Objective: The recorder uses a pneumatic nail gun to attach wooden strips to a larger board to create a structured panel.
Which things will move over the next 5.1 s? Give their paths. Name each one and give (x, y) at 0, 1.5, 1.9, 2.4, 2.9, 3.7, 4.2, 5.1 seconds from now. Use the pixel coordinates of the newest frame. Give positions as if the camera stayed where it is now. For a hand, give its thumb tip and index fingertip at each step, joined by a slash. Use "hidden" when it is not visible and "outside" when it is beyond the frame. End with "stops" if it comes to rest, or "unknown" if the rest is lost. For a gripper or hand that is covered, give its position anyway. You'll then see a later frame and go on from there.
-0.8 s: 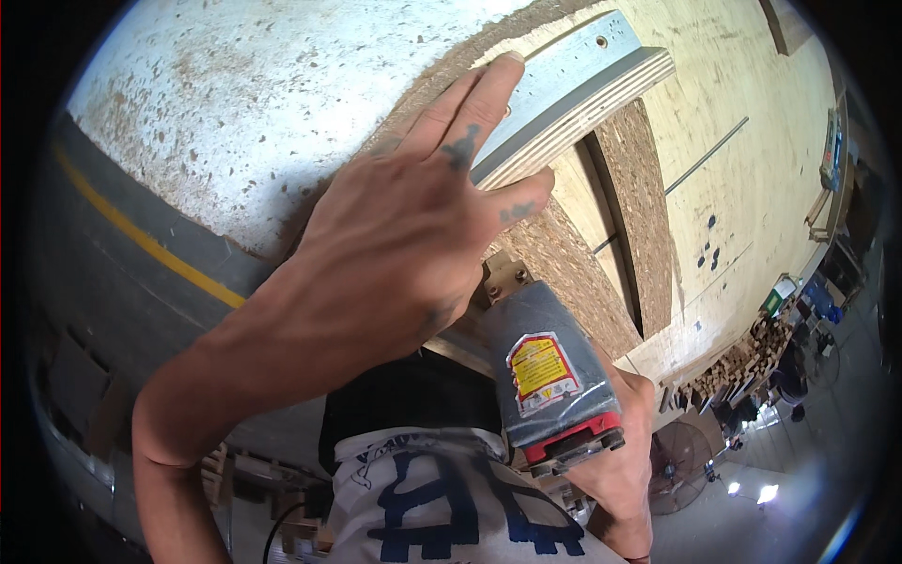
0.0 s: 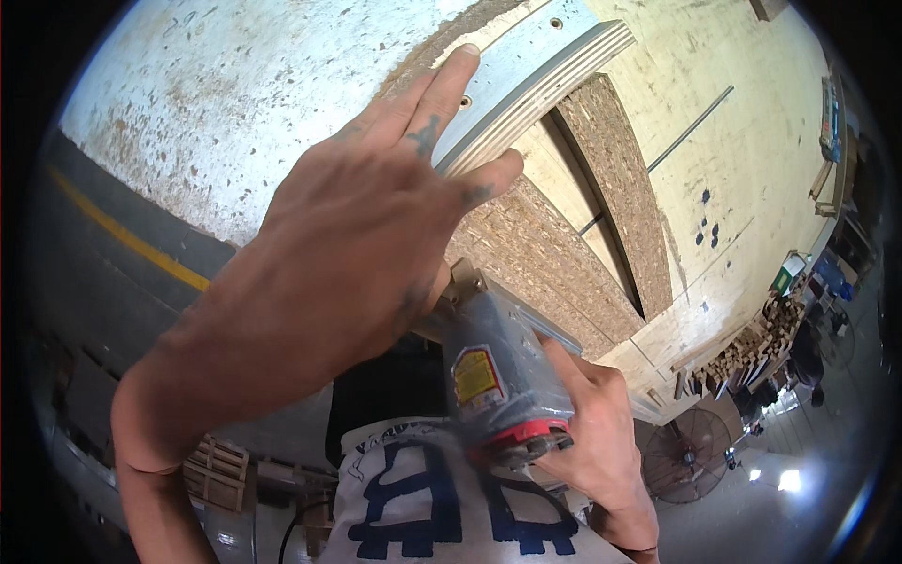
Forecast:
grey and red pneumatic nail gun: (500, 374) (534, 372) (541, 375) (542, 380) (557, 378) (646, 345) (678, 341) (677, 339)
particleboard strip: (624, 186) (624, 186) (624, 186) (624, 186) (624, 186) (624, 186) (624, 186) (591, 211)
left hand: (423, 204)/(506, 151) (429, 220)/(442, 188) (421, 211)/(419, 187) (437, 215)/(452, 201) (490, 204)/(454, 226) (414, 183)/(515, 154) (363, 383)/(344, 347) (541, 212)/(488, 140)
right hand: (505, 428)/(535, 328) (499, 442)/(536, 326) (498, 443)/(532, 325) (514, 452)/(540, 339) (537, 447)/(548, 332) (620, 393)/(652, 374) (671, 321)/(685, 305) (622, 281)/(647, 277)

